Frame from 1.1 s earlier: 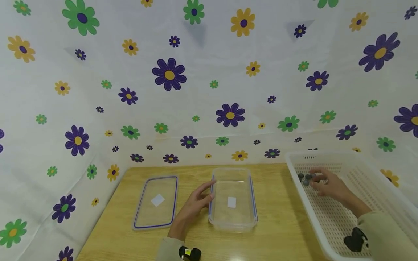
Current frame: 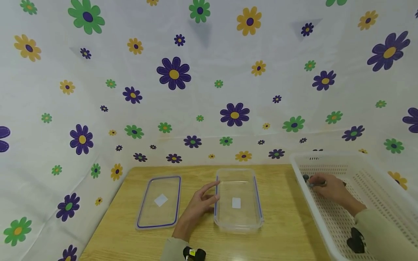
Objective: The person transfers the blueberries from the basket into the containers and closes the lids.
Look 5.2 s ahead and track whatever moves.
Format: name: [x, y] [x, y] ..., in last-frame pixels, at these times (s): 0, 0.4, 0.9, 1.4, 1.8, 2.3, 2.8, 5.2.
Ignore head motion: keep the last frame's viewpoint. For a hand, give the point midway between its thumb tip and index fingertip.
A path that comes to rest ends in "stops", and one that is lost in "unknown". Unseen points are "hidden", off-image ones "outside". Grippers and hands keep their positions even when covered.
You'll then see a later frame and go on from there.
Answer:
light blue blueberry: [311, 185] [312, 181] [307, 161] [282, 166] [257, 170] [241, 182] [222, 205] [222, 205]
right hand: [309, 184] [310, 180] [306, 162] [281, 165] [258, 171] [243, 181] [237, 185] [343, 180]

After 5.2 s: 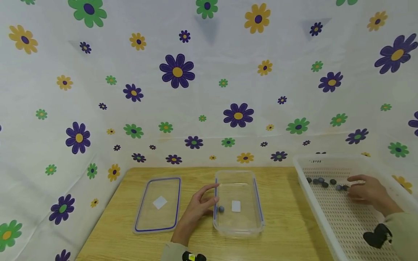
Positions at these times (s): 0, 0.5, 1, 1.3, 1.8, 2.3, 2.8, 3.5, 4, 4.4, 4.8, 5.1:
dark blueberry: [346, 188] [347, 180] [349, 171] [350, 165] [342, 160] [312, 159] [279, 167] [249, 181] [242, 185] [222, 194] stops

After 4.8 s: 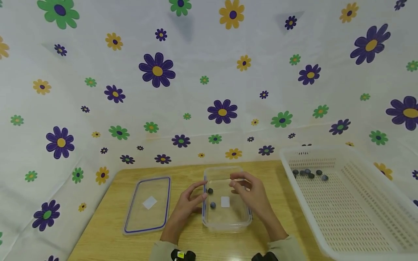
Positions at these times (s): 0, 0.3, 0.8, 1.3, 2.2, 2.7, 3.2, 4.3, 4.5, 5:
light blue blueberry: [325, 178] [325, 178] [325, 178] [325, 178] [325, 178] hidden hidden [325, 146] [319, 147] [294, 153]
right hand: [231, 178] [236, 169] [282, 141] [308, 145] unknown

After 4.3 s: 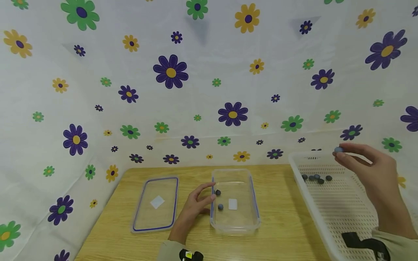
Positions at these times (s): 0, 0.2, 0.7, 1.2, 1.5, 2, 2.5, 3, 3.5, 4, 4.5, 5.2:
light blue blueberry: [338, 151] [333, 152] [307, 158] [272, 162] [262, 167] [242, 179] [237, 185] [221, 200] stops
right hand: [334, 149] [330, 151] [307, 158] [274, 162] [263, 167] [244, 178] [238, 184] [239, 184] [241, 180] [282, 152] [308, 150] [321, 169]

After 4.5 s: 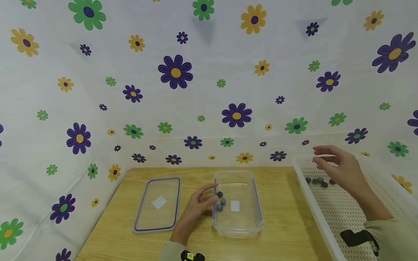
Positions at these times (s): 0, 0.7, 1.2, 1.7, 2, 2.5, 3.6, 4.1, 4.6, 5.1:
dark blueberry: [332, 181] hidden hidden [334, 180] [336, 175] [331, 160] [289, 164] [262, 169] [247, 180] [243, 185]
right hand: [313, 152] [325, 172] unknown

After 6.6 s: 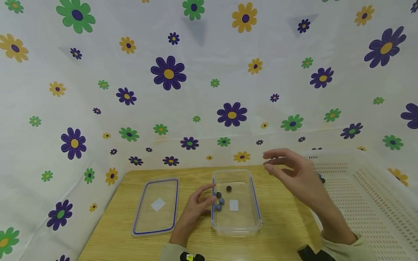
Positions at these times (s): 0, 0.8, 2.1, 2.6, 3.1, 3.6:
dark blueberry: [323, 181] [323, 181] [320, 180] [324, 164] [318, 149] [292, 159]
right hand: [265, 160] [315, 147] [319, 178] [321, 162] [315, 147] [290, 159]

